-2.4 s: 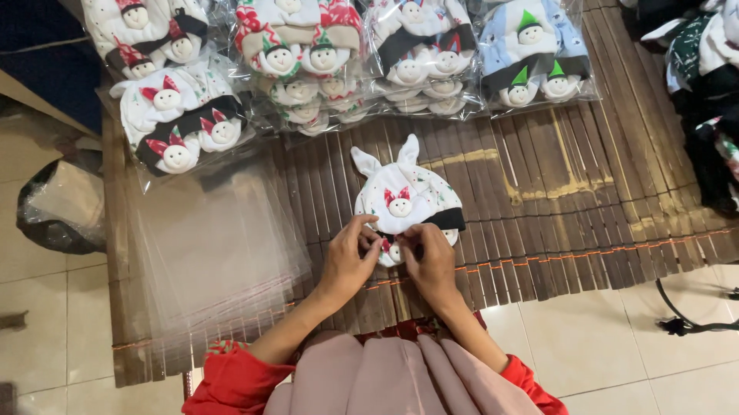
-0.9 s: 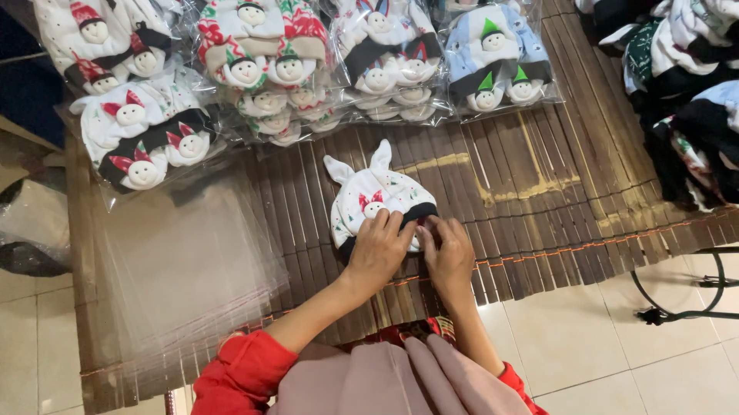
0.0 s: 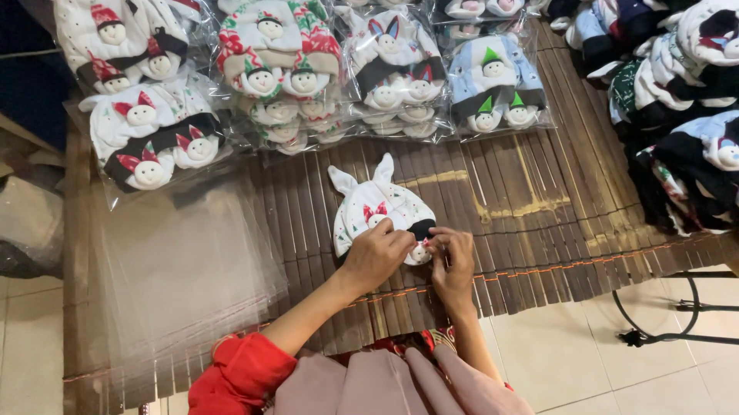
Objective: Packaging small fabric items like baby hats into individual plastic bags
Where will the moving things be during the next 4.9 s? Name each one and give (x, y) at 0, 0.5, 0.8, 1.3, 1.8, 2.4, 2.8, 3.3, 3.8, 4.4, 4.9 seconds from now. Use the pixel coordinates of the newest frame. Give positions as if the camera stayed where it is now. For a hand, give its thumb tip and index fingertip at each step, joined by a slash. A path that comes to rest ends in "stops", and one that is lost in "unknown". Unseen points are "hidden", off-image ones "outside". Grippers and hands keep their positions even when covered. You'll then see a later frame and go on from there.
white bunny-ear baby hat set with red bows: (382, 217) (384, 224) (390, 224) (385, 226) (385, 224) (377, 226) (394, 222) (433, 221) (434, 221) (433, 225) (418, 221)
clear plastic bag: (185, 263) (185, 263) (185, 263) (185, 263) (185, 263) (185, 263) (193, 261) (216, 259) (297, 241) (319, 232) (315, 236)
left hand: (409, 243)/(406, 243) (395, 226)/(396, 196) (395, 221)/(401, 201) (368, 275)/(370, 261) (394, 284)/(390, 245) (357, 278)/(347, 248) (234, 289)/(209, 284) (282, 274)/(276, 273) (355, 268)/(346, 258) (347, 279)/(358, 252) (368, 290)/(367, 260)
right hand: (428, 245)/(429, 248) (422, 243)/(420, 236) (409, 247)/(415, 245) (409, 259)/(414, 243) (407, 237)/(409, 228) (409, 235)/(419, 206) (432, 224)/(445, 203) (478, 217)/(497, 206) (353, 290)/(345, 275) (439, 231)/(478, 206) (437, 239)/(432, 217)

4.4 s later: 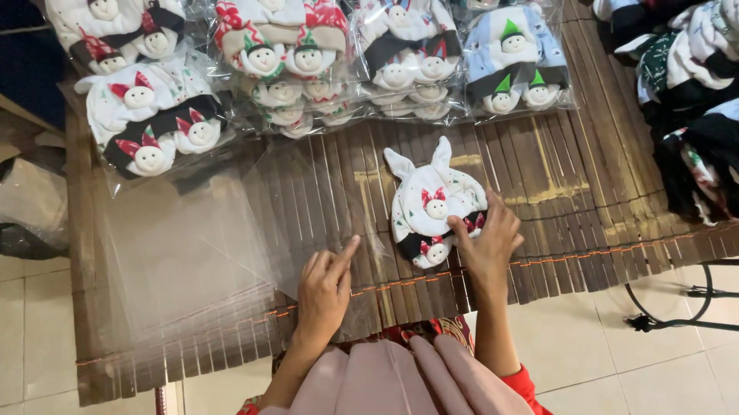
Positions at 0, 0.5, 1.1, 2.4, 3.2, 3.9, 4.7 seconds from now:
white bunny-ear baby hat set with red bows: (439, 210) (422, 206) (422, 201) (396, 308) (380, 267) (372, 243) (381, 250)
clear plastic bag: (315, 219) (313, 225) (316, 218) (301, 242) (359, 266) (358, 250) (363, 249)
left hand: (347, 265)/(358, 239) (369, 277)/(368, 247) (351, 286)/(353, 277) (348, 279)/(351, 244) (388, 290)/(397, 255) (435, 319)/(447, 282) (433, 311)/(442, 291)
right hand: (445, 216)/(488, 190) (442, 226)/(437, 202) (417, 251)/(422, 218) (438, 352)/(417, 330) (417, 316)/(404, 288) (388, 292)/(388, 267) (407, 275)/(414, 245)

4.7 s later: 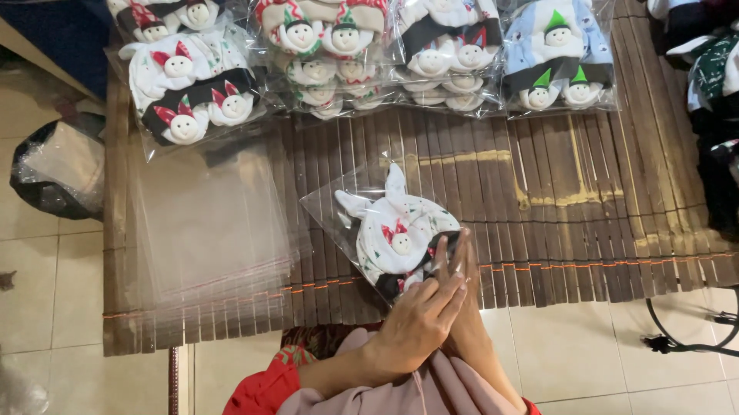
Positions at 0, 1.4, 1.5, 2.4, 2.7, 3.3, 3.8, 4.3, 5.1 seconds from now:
white bunny-ear baby hat set with red bows: (404, 239) (387, 231) (388, 232) (391, 231) (388, 232) (387, 231) (387, 229) (385, 226) (379, 203)
clear plastic bag: (387, 236) (375, 224) (376, 225) (379, 227) (378, 228) (376, 226) (378, 227) (378, 225) (372, 208)
left hand: (452, 306)/(463, 286) (411, 315)/(421, 295) (412, 318)/(424, 299) (417, 322)/(427, 305) (413, 320)/(424, 302) (410, 317)/(421, 300) (395, 305)/(405, 268) (396, 311)/(407, 273) (380, 299)/(381, 257)
right hand: (427, 266)/(438, 237) (395, 310)/(390, 278) (388, 311)/(378, 281) (375, 304)/(369, 276) (376, 307)/(370, 275) (393, 300)/(405, 257) (397, 297)/(392, 263) (393, 288)/(388, 256) (419, 313)/(415, 278)

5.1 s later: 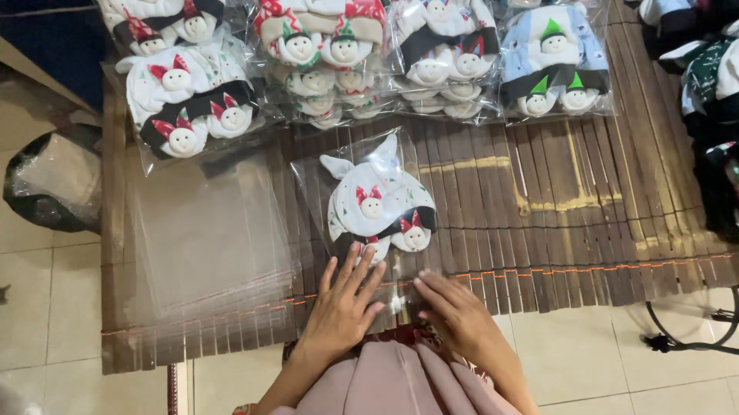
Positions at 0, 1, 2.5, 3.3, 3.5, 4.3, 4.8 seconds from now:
left hand: (382, 304)/(382, 261) (337, 271)/(304, 232) (323, 246)/(314, 229) (335, 275)/(340, 257) (325, 272)/(294, 235) (348, 251)/(309, 208) (341, 269)/(311, 214)
right hand: (420, 317)/(417, 282) (444, 244)/(454, 217) (447, 230)/(444, 229) (448, 246)/(446, 255) (458, 263)/(445, 259) (429, 244)/(432, 233) (442, 255)/(435, 238)

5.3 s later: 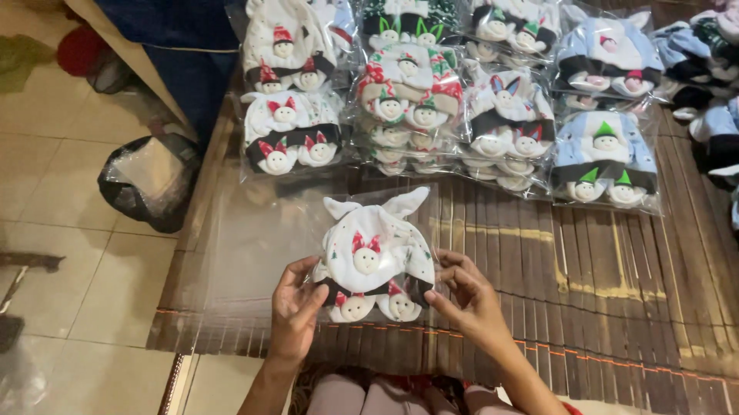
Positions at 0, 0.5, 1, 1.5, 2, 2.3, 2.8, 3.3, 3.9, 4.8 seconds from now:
white bunny-ear baby hat set with red bows: (374, 259) (383, 283) (388, 273) (384, 271) (400, 267) (401, 261) (401, 266) (400, 277) (395, 276) (411, 278)
clear plastic bag: (374, 256) (382, 280) (388, 273) (386, 273) (399, 270) (401, 265) (401, 268) (399, 277) (393, 275) (411, 277)
left hand: (326, 293)/(317, 259) (340, 304)/(330, 268) (341, 297)/(356, 288) (336, 289)/(358, 278) (356, 317)/(355, 309) (351, 297)/(355, 298) (357, 292)/(335, 299) (344, 336)/(356, 334) (365, 311)/(329, 268) (372, 313)/(337, 267)
right hand: (429, 297)/(430, 291) (433, 300)/(435, 301) (467, 285)/(441, 289) (432, 332)/(448, 269) (463, 311)/(462, 283) (462, 289)/(460, 280) (457, 282)/(457, 288) (468, 324)/(456, 319) (445, 293)/(453, 288) (466, 307)/(475, 299)

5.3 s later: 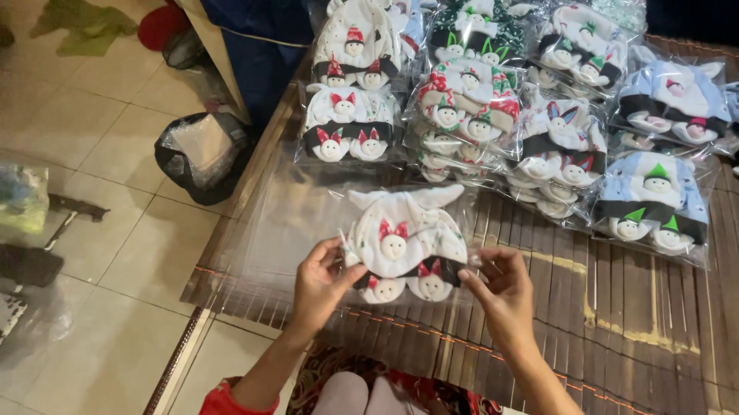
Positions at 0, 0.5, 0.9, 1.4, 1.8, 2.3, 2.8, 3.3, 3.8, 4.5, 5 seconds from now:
white bunny-ear baby hat set with red bows: (404, 248) (353, 117) (360, 107) (367, 103) (366, 108) (367, 105) (367, 114) stops
clear plastic bag: (404, 246) (352, 116) (360, 107) (367, 103) (366, 108) (367, 105) (367, 114) stops
left hand: (364, 273)/(353, 241) (319, 126)/(297, 102) (331, 107)/(299, 77) (337, 99)/(317, 77) (321, 97)/(305, 85) (357, 124)/(321, 74) (350, 160)/(369, 118) (401, 203)/(413, 149) (514, 308)/(556, 283) (725, 389)/(723, 385) (730, 335)/(706, 317)
right hand: (465, 278)/(483, 258) (395, 127)/(405, 108) (398, 107)/(399, 109) (374, 137)/(383, 106) (375, 148)/(381, 116) (385, 173)/(383, 157) (398, 182)/(392, 174) (486, 233)/(485, 213) outside outside (717, 404)/(727, 401)

